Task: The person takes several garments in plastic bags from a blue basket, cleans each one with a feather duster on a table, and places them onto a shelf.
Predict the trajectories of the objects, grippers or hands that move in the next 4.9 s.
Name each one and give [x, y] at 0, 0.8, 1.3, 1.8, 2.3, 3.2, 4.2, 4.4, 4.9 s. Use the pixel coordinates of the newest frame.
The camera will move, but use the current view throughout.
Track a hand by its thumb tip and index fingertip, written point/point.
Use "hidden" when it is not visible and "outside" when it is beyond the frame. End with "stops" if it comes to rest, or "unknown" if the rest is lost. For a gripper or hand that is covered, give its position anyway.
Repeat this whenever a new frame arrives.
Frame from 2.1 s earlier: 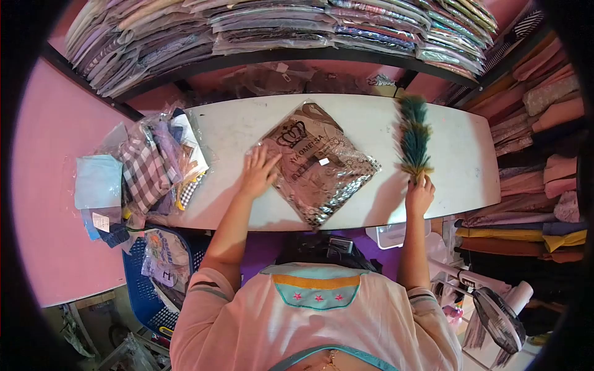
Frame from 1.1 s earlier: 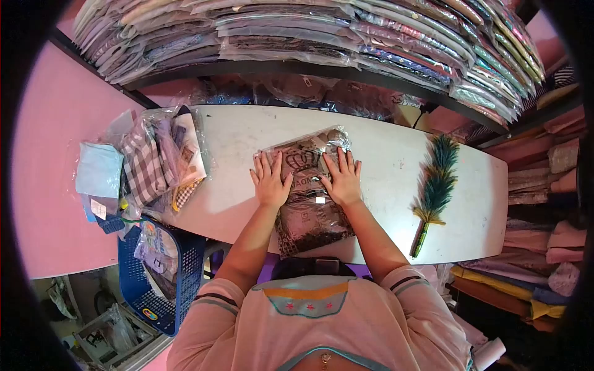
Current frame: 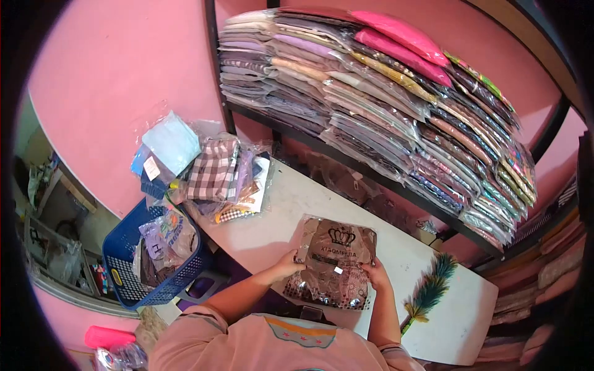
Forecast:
brown garment in crown-printed plastic bag: [334, 262] [249, 131] [237, 21] [257, 15] [262, 7] [252, 12] [262, 12] [262, 12] hidden
left hand: [305, 267]/[302, 252] [200, 138]/[212, 111] [199, 20]/[205, 17] [226, 27]/[235, 13] [239, 6]/[247, 1] [233, 21]/[236, 18] [198, 68]/[201, 64] [179, 129]/[182, 125] [194, 263]/[194, 258]
right hand: [362, 265]/[365, 255] [293, 126]/[312, 104] outside [245, 8]/outside outside [264, 13]/[268, 14] [292, 149]/[294, 141] [338, 250]/[348, 242] [358, 284]/[373, 279]

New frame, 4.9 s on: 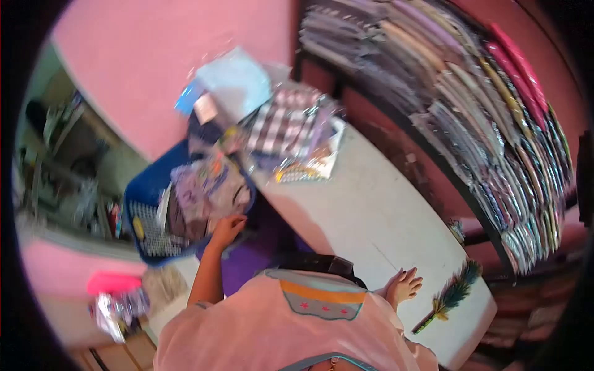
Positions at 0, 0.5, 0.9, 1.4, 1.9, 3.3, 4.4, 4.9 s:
green and yellow feather duster: [451, 296] [451, 296] [451, 296] [451, 296] [451, 296] [454, 288] [390, 232] [412, 246]
black garment in plastic bag: [178, 221] [178, 221] [178, 221] [186, 221] [178, 214] [380, 225] stops
left hand: [244, 225]/[244, 219] [207, 279]/[203, 267] [164, 224]/[165, 222] [175, 227]/[167, 227] [164, 217]/[164, 214] [339, 215]/[341, 199] [348, 228]/[360, 212] [348, 227]/[359, 211]
right hand: [404, 272]/[417, 270] [402, 271]/[416, 268] [377, 265]/[392, 265] [352, 277]/[362, 273] [373, 276]/[381, 274] [430, 305]/[434, 302] [389, 276]/[396, 270] [397, 282]/[404, 279]

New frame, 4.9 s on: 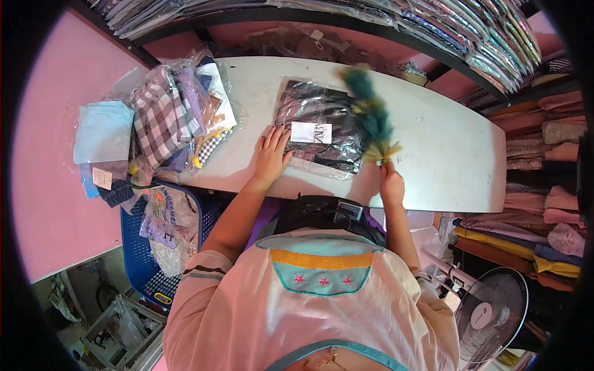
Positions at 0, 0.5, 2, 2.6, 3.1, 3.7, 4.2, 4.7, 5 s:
green and yellow feather duster: [372, 122] [387, 122] [442, 163] [328, 150] [346, 121] [331, 118] [318, 114] [343, 131] [329, 142]
black garment in plastic bag: [320, 127] [320, 127] [346, 86] [329, 114] stops
left hand: [291, 153]/[288, 131] [229, 129]/[231, 118] [317, 105]/[316, 89] [269, 144]/[269, 143] [262, 145]/[264, 144] [297, 164]/[299, 140] stops
right hand: [383, 169]/[388, 160] [392, 173]/[397, 162] [428, 203]/[433, 196] [377, 192]/[379, 174] [369, 172]/[370, 157] [370, 162]/[369, 147] [354, 155]/[352, 139] [376, 184]/[378, 168] [370, 190]/[370, 173]

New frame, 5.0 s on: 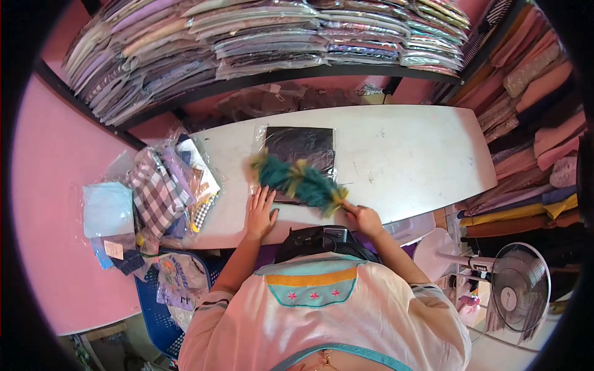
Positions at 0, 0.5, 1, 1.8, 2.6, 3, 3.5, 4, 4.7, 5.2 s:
green and yellow feather duster: [303, 185] [394, 148] stops
black garment in plastic bag: [298, 162] [296, 165] [297, 171] [428, 62] outside outside outside hidden hidden hidden
left hand: [275, 212]/[273, 192] [258, 186]/[247, 176] [267, 191]/[264, 184] [427, 92]/[415, 47] outside outside [306, 199]/[289, 186] [265, 255]/[251, 244] [202, 333]/[206, 331] [200, 324]/[203, 322]
right hand: [349, 216]/[344, 200] [378, 180]/[379, 174] [324, 182]/[331, 177] [476, 101]/[477, 84] outside outside [454, 116]/[450, 100] [392, 138]/[381, 118] [274, 226]/[273, 202] [276, 224]/[276, 199]

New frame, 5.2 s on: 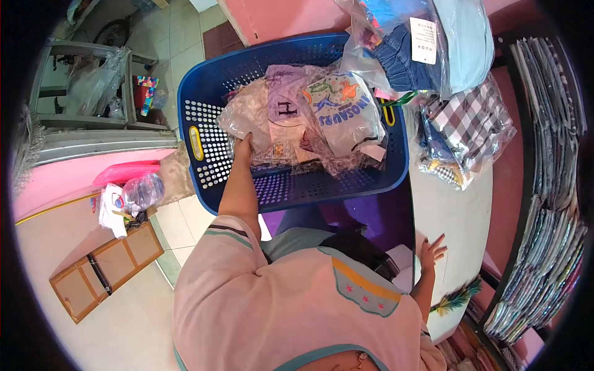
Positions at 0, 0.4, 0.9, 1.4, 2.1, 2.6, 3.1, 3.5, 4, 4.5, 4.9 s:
green and yellow feather duster: [453, 300] [453, 300] [453, 300] [453, 300] [453, 300] [453, 300] [456, 297] [450, 295] [436, 243] [448, 232] [444, 229]
white and yellow patterned garment in plastic bag: [267, 161] [263, 159] [266, 156] [271, 157] [265, 173] [373, 314] [503, 275] [466, 250] [465, 242] stops
left hand: [246, 133]/[248, 132] [248, 143]/[253, 143] [249, 139]/[250, 143] [247, 138]/[251, 140] [222, 137]/[216, 136] [188, 208]/[175, 172] [519, 217]/[516, 192] [443, 220]/[436, 213] [427, 215]/[425, 211] [420, 204]/[419, 201] [448, 228]/[465, 216]
right hand: [425, 239]/[444, 236] [424, 239]/[444, 236] [424, 238]/[443, 235] [423, 239]/[443, 235] [423, 240]/[443, 236] [448, 269]/[456, 263] [446, 308]/[453, 313] [428, 310]/[431, 310] [437, 292]/[445, 285] [440, 284]/[447, 276] [444, 281]/[451, 273]

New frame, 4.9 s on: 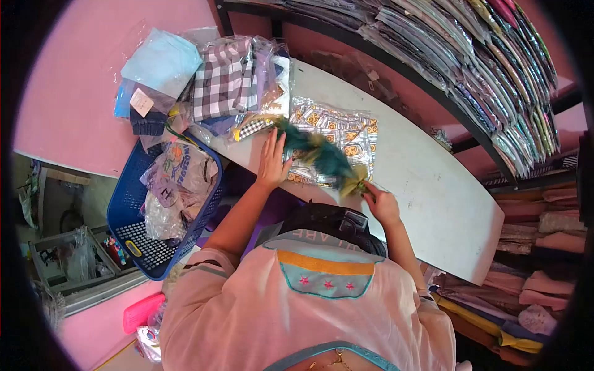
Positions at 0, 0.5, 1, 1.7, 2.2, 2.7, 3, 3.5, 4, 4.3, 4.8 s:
green and yellow feather duster: [325, 158] [365, 145] [347, 161] [372, 155] [431, 190] [432, 178] [356, 168] [330, 170] [374, 148] [382, 135] [398, 157]
white and yellow patterned garment in plastic bag: [329, 144] [329, 144] [329, 144] [329, 149] [361, 115] [361, 151] [355, 148] stops
left hand: [289, 157]/[283, 134] [291, 161]/[287, 140] [289, 161]/[287, 141] [293, 141]/[285, 133] [347, 118]/[355, 95] [316, 158]/[317, 144] [303, 162]/[302, 160] [294, 171]/[293, 169] [315, 173]/[323, 163] stops
right hand: [365, 196]/[367, 182] [378, 194]/[382, 183] [376, 206]/[381, 193] [387, 205]/[393, 195] [420, 226]/[426, 223] [416, 225]/[425, 216] [384, 220]/[388, 205] [368, 216]/[370, 200] [382, 192]/[387, 178] [386, 183]/[390, 169] [395, 210]/[403, 197]

